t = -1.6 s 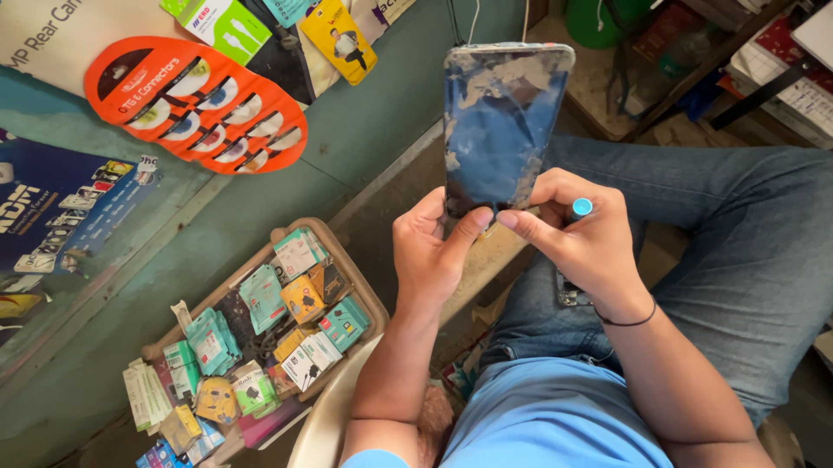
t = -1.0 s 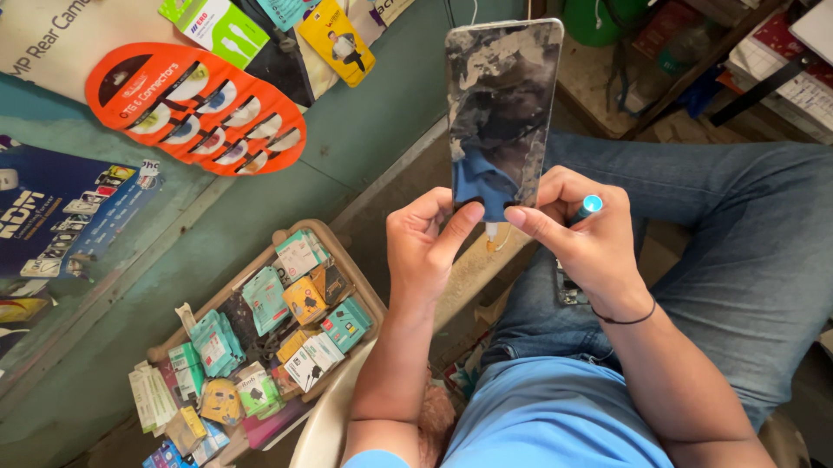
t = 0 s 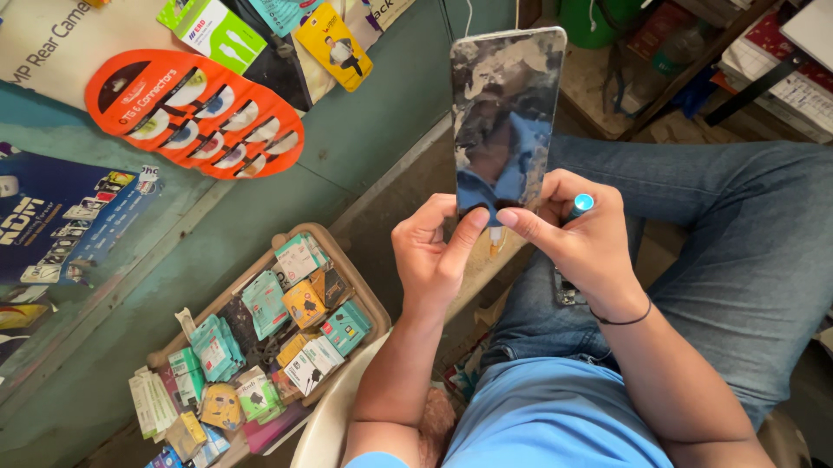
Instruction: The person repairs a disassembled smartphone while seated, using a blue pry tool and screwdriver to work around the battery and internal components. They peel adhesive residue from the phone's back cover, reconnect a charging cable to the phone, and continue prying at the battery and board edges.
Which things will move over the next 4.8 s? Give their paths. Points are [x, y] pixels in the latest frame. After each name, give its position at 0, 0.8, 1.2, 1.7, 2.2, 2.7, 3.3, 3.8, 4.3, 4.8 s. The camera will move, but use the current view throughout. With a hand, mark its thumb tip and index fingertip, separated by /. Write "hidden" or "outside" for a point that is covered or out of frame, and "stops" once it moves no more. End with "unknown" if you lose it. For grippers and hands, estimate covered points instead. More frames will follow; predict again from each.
opened smartphone: [505, 125] [504, 128] [506, 127] [503, 124] [504, 125] [505, 124] [499, 137] [497, 141] [464, 161] [455, 175]
blue screwdriver: [578, 208] [580, 204] [580, 204] [580, 203] [583, 203] [584, 201] [578, 208] [574, 202] [542, 219] [517, 233]
white charging cable: [495, 244] [499, 248] [502, 253] [503, 252] [505, 252] [506, 253] [506, 269] [510, 271] [501, 272] [493, 283]
left hand: [483, 215]/[483, 209] [486, 219]/[484, 216] [488, 219]/[488, 213] [488, 217]/[488, 211] [489, 220]/[489, 212] [490, 218]/[490, 212] [488, 223]/[488, 222] [487, 223]/[490, 214] [480, 213]/[435, 154] [485, 210]/[439, 156]
right hand: [504, 215]/[522, 212] [507, 219]/[525, 216] [511, 217]/[522, 211] [512, 214]/[523, 208] [513, 213]/[526, 208] [514, 213]/[528, 207] [513, 219]/[526, 218] [515, 214]/[525, 212] [483, 229]/[517, 237] [476, 241]/[501, 239]

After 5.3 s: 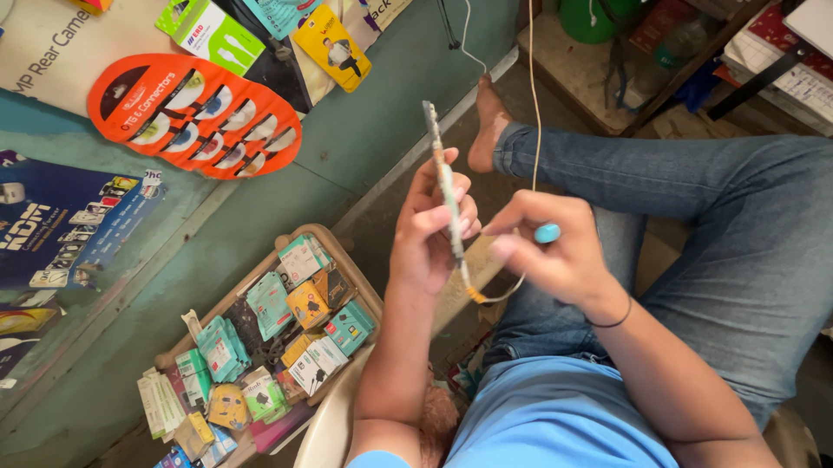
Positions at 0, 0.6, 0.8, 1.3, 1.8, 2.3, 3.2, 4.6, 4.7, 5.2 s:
opened smartphone: [445, 185] [434, 196] [437, 196] [447, 183] [455, 183] [458, 184] stops
blue screwdriver: [541, 234] [576, 197] [568, 193] [567, 197] [569, 201] [571, 200] [577, 203] [581, 196] stops
white charging cable: [476, 295] [454, 307] [455, 308] [475, 290] [479, 278] stops
left hand: [446, 214]/[451, 154] [407, 230]/[467, 159] [409, 231]/[470, 162] [455, 225]/[445, 153] [483, 225]/[436, 154] [487, 222]/[438, 153] [490, 224]/[439, 154] stops
right hand: [501, 236]/[501, 234] [628, 144]/[570, 173] [624, 144]/[573, 175] [542, 201]/[543, 185] [539, 201]/[545, 186] [542, 201]/[549, 186] [548, 200]/[556, 187] [549, 195]/[558, 183] stops

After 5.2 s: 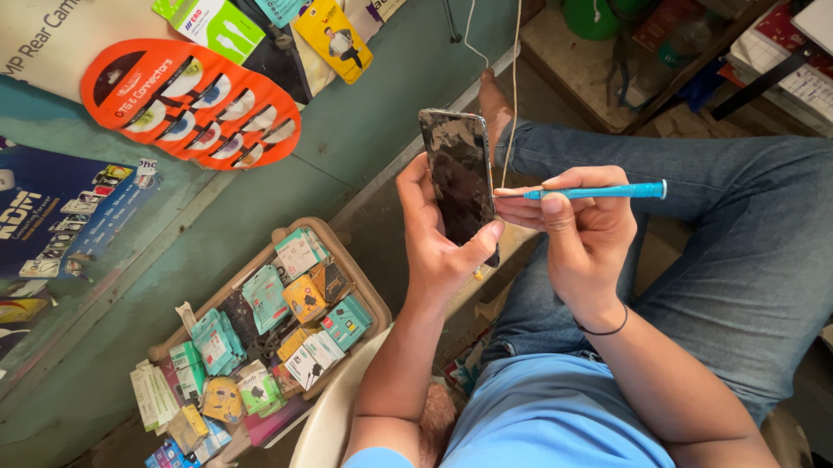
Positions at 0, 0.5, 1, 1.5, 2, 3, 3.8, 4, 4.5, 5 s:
opened smartphone: [459, 182] [459, 182] [458, 182] [459, 182] [461, 183] [458, 182] [408, 184] [385, 186] [368, 185] [376, 184]
blue screwdriver: [583, 192] [583, 190] [582, 194] [584, 195] [586, 194] [582, 187] [602, 195] [518, 236] [483, 287] [470, 307]
white charging cable: [478, 274] [478, 274] [478, 276] [479, 277] [476, 276] [475, 276] [467, 286] [455, 294] [446, 299] [448, 300]
left hand: [494, 222]/[438, 152] [494, 223]/[437, 152] [493, 224]/[437, 154] [494, 225]/[440, 154] [496, 226]/[439, 154] [493, 224]/[437, 154] [405, 223]/[422, 139] [367, 227]/[411, 142] [343, 228]/[402, 139] [346, 222]/[408, 134]
right hand: [551, 193]/[560, 180] [549, 191]/[561, 179] [552, 196]/[559, 183] [554, 196]/[561, 183] [555, 193]/[564, 183] [551, 189]/[560, 178] [593, 191]/[569, 195] [488, 242]/[486, 226] [446, 262]/[448, 233] [450, 255]/[443, 235]

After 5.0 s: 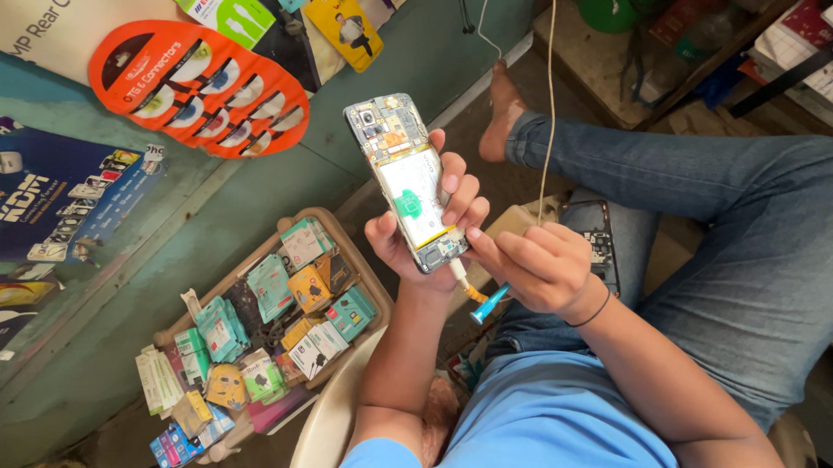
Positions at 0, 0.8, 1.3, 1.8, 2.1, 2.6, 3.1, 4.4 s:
opened smartphone: [407, 182] [406, 183] [407, 184] [403, 190] [402, 193] [405, 189] [399, 186] [431, 189]
blue screwdriver: [493, 302] [491, 307] [498, 306] [500, 311] [501, 320] [500, 322] [501, 309] [485, 254]
white charging cable: [474, 294] [474, 295] [476, 298] [465, 308] [465, 310] [462, 308] [476, 295] [473, 292]
left hand: [379, 218]/[438, 135] [380, 215]/[435, 136] [382, 221]/[438, 138] [372, 243]/[442, 147] [377, 251]/[444, 151] [370, 244]/[449, 144] [374, 240]/[439, 133] [435, 249]/[469, 136]
right hand: [474, 252]/[470, 233] [472, 251]/[471, 235] [475, 247]/[472, 230] [474, 263]/[476, 246] [498, 276]/[467, 254] [491, 266]/[468, 252] [494, 252]/[474, 245] [450, 225]/[445, 173]

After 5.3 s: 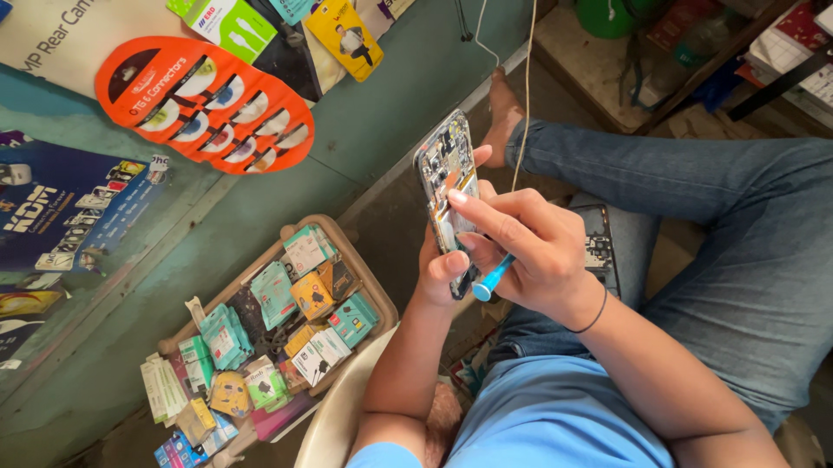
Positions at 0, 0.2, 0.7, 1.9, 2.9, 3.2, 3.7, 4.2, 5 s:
opened smartphone: [450, 202] [453, 202] [454, 203] [469, 199] [429, 160] [430, 157] [391, 217] [387, 222] [388, 232]
blue screwdriver: [497, 273] [510, 269] [514, 264] [526, 251] [510, 243] [510, 244] [492, 329] [486, 332] [483, 333]
white charging cable: [519, 156] [483, 294] [520, 151] [531, 150] [471, 240] [477, 235] [476, 296] [469, 297] [467, 299]
left hand: [457, 257]/[480, 153] [462, 261]/[477, 154] [464, 266]/[465, 154] [488, 255]/[477, 156] [469, 187]/[406, 142] [473, 183]/[410, 143] [391, 287]/[422, 162] [383, 291]/[423, 172] [380, 299]/[430, 188]
right hand: [464, 232]/[460, 198] [463, 232]/[475, 185] [471, 236]/[477, 182] [485, 231]/[492, 178] [466, 254]/[478, 241] [468, 244]/[479, 234] [453, 293]/[466, 279] [450, 296]/[464, 284] [450, 297]/[464, 288]

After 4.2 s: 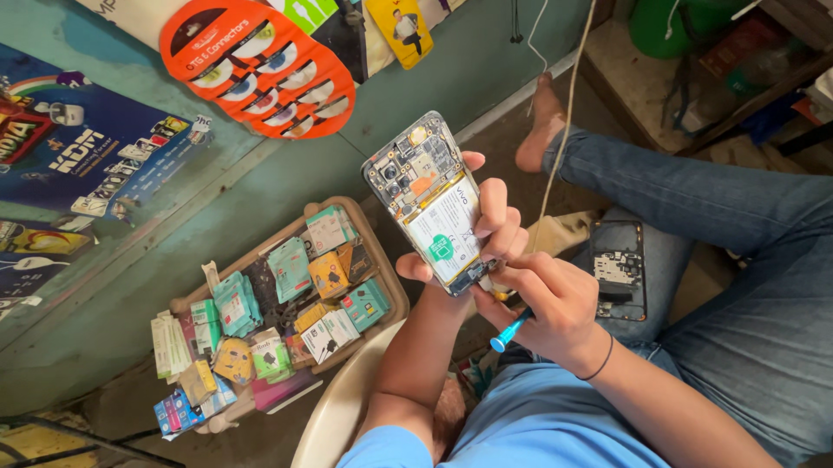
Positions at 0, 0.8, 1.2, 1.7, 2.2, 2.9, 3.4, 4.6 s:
opened smartphone: [431, 203] [431, 213] [430, 213] [487, 159] [480, 144] [484, 143] [485, 142] [387, 142]
blue screwdriver: [512, 330] [508, 331] [505, 331] [542, 278] [539, 246] [541, 246] [539, 248] [530, 268]
white charging cable: [498, 292] [496, 294] [495, 294] [579, 176] [572, 163] [578, 163] [577, 169] [577, 210]
left hand: [417, 272]/[474, 156] [412, 279]/[480, 173] [414, 280]/[479, 173] [520, 199]/[462, 130] [537, 181]/[456, 130] [533, 177]/[458, 131] [531, 177]/[460, 129] [424, 153]/[368, 133]
right hand: [477, 289]/[496, 278] [477, 290]/[495, 282] [476, 290]/[495, 281] [511, 249]/[525, 245] [513, 232]/[526, 229] [510, 229]/[521, 227] [510, 230]/[522, 226] [497, 246]/[510, 238]

